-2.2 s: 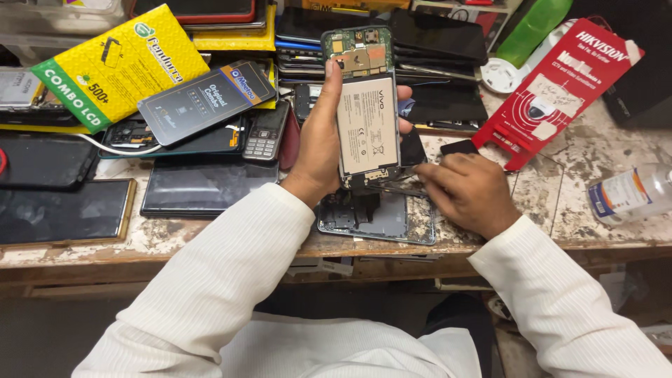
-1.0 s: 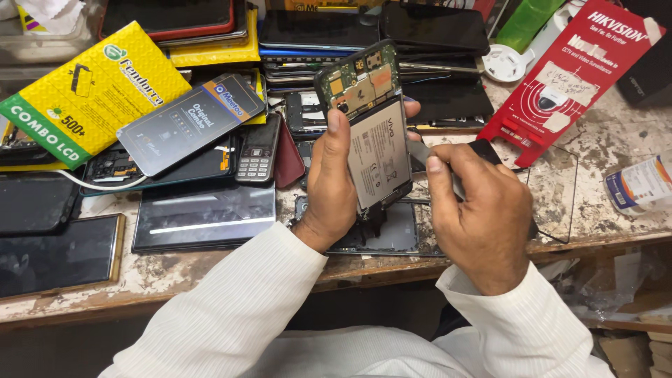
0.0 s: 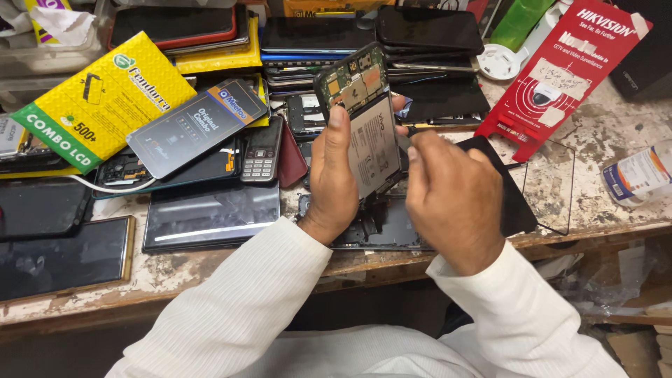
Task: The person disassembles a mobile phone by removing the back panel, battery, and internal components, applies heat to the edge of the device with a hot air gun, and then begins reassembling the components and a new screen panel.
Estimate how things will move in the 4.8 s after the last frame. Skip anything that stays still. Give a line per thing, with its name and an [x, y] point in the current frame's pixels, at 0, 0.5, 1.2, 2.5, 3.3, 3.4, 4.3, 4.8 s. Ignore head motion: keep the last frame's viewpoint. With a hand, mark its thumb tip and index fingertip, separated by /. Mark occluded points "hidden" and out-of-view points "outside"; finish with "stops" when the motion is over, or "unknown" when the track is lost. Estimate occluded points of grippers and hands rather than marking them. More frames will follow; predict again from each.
opened smartphone with black screen: [362, 124] [355, 131] [362, 135] [361, 135] [353, 131] [354, 131] [369, 117] [336, 119]
silver Vivo battery: [374, 148] [367, 153] [369, 163] [362, 165] [357, 162] [359, 163] [382, 175] [431, 188]
flat metal pry tool: [412, 146] [444, 178] [417, 166] [438, 175] [432, 173] [431, 174] [428, 186] hidden
left hand: [328, 113]/[383, 88] [307, 103]/[379, 91] [323, 116]/[380, 95] [319, 103]/[391, 105] [308, 104]/[381, 100] [312, 106]/[385, 102] [332, 105]/[391, 105] [273, 92]/[362, 91]
right hand: [414, 148]/[415, 146] [438, 167]/[439, 166] [414, 164]/[420, 166] [408, 166]/[420, 158] [419, 168]/[421, 158] [416, 167]/[420, 161] [389, 192]/[384, 174] [452, 201]/[449, 181]

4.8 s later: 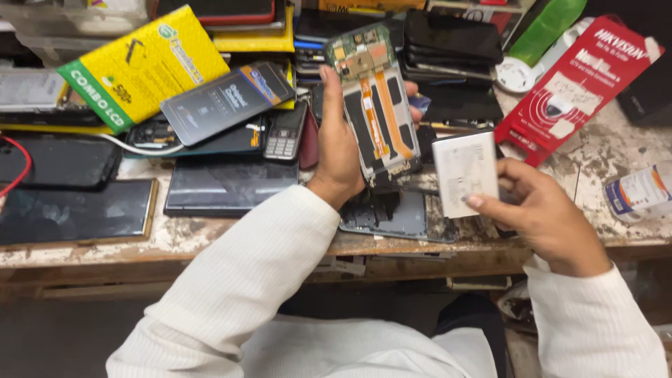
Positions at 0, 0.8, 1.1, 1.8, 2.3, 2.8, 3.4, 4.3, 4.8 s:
opened smartphone with black screen: [373, 105] [372, 110] [375, 112] [399, 137] [400, 152] [396, 153] [395, 155] [394, 153] [398, 149]
silver Vivo battery: [466, 174] [397, 215] stops
left hand: [318, 72]/[401, 81] [322, 78]/[401, 81] [319, 78]/[399, 78] [371, 86]/[429, 104] [389, 94]/[436, 121] [392, 95]/[435, 134] [391, 94]/[431, 126] [388, 94]/[432, 124] [390, 97]/[430, 120]
right hand: [473, 198]/[471, 179] [435, 195]/[439, 187] [439, 184]/[436, 176] [451, 124]/[449, 113] [421, 126]/[424, 106] [419, 123]/[431, 116] [418, 121]/[426, 115] [422, 122]/[433, 119] [423, 130]/[427, 131]

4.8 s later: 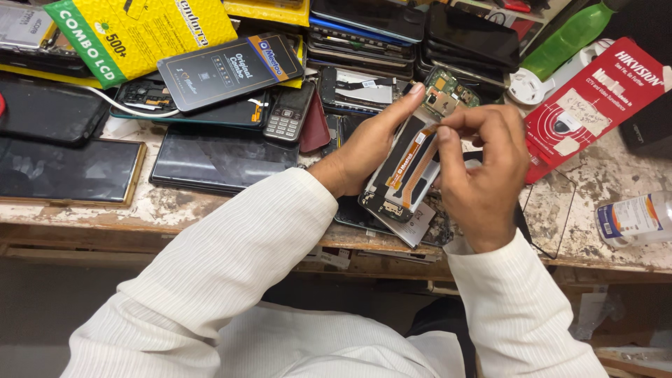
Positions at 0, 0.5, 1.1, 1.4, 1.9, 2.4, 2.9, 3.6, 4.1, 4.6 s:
opened smartphone with black screen: [414, 144] [421, 126] [419, 106] [416, 105] [446, 97] [464, 213] [393, 317] [400, 339] [394, 327] [383, 339]
black screen protector sheet with gold print: [517, 215] [517, 215] [517, 215] [517, 215] [517, 215] [517, 215] [517, 215] [517, 215] [531, 180] [549, 257]
left hand: [417, 87]/[453, 118] [404, 68]/[454, 101] [395, 69]/[427, 74] [411, 78]/[427, 63] [426, 84]/[426, 51] [408, 114]/[517, 112] [355, 231]/[430, 246] [378, 256]/[440, 281] [367, 251]/[432, 270] [387, 268]/[434, 282]
right hand: [446, 128]/[451, 130] [446, 172]/[481, 149] [405, 182]/[423, 152] [415, 184]/[425, 155] [449, 181]/[447, 154] [516, 292]/[450, 249] [509, 270]/[516, 258] [502, 209]/[538, 188] [511, 182]/[527, 167] [555, 258]/[545, 231]

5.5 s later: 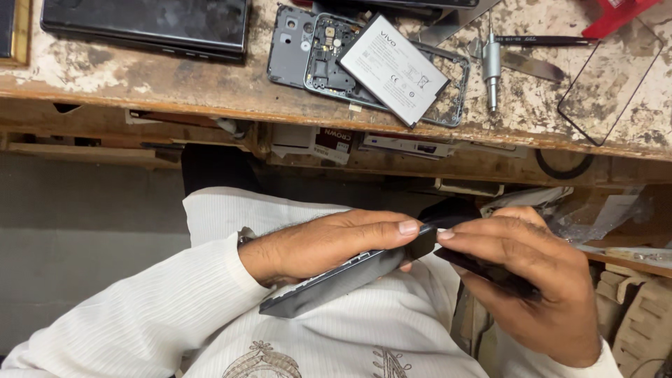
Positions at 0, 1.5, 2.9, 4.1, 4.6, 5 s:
opened smartphone with black screen: [350, 275] [356, 278] [360, 249] [480, 146] [499, 42] [480, 41]
black screen protector sheet with gold print: [491, 273] [479, 273] [420, 302] hidden hidden hidden
left hand: [409, 224]/[424, 255] [420, 239]/[420, 260] [420, 195]/[426, 202] [623, 110]/outside outside outside
right hand: [456, 268]/[454, 236] [454, 275]/[452, 266] [420, 286]/[412, 263] [667, 151]/outside outside [651, 18]/outside

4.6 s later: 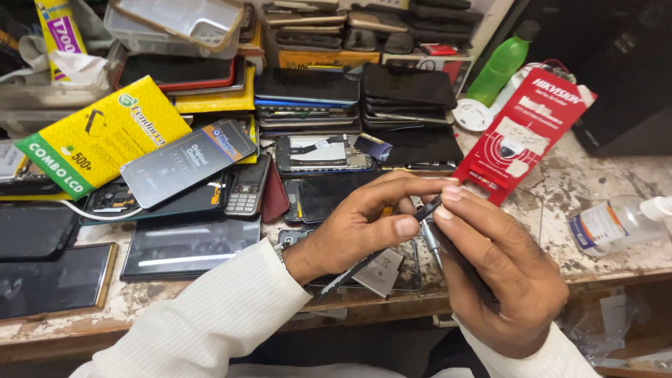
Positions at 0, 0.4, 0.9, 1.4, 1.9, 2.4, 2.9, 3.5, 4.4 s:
opened smartphone with black screen: [376, 252] [371, 250] [371, 251] [378, 285] outside outside [351, 360] [338, 231] [370, 233]
black screen protector sheet with gold print: [465, 265] [459, 264] [462, 261] [510, 275] outside outside [520, 329] [455, 226] [482, 225]
left hand: [413, 227]/[440, 189] [411, 219]/[437, 187] [412, 223]/[435, 193] [429, 257]/[458, 235] outside outside [383, 360]/[408, 336] [381, 226]/[401, 216] [398, 259]/[409, 222]
right hand: [438, 233]/[444, 209] [437, 231]/[435, 200] [437, 231]/[435, 202] [476, 268]/[467, 246] outside outside [491, 316]/[490, 307] [428, 245]/[432, 212] [415, 244]/[431, 226]

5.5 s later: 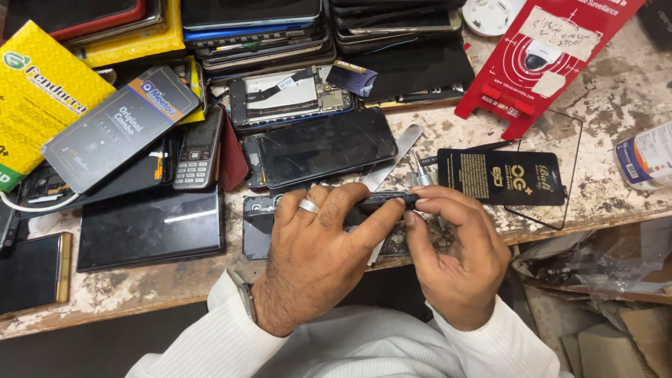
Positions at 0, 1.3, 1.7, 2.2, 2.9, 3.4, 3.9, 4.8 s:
opened smartphone with black screen: [336, 208] [339, 214] [342, 217] [340, 215] [338, 223] [338, 222] [339, 230] [385, 297]
left hand: [375, 227]/[397, 201] [376, 234]/[407, 213] [373, 235]/[407, 211] [371, 240]/[395, 225] [366, 240]/[389, 219] [377, 239]/[400, 217] [366, 244]/[397, 228] [303, 343]/[359, 262]
right hand: [414, 212]/[425, 202] [427, 215]/[427, 211] [434, 213]/[437, 204] [418, 226]/[423, 215] [427, 224]/[427, 216] [428, 226]/[422, 213] [420, 232]/[434, 214] [472, 308]/[464, 283]

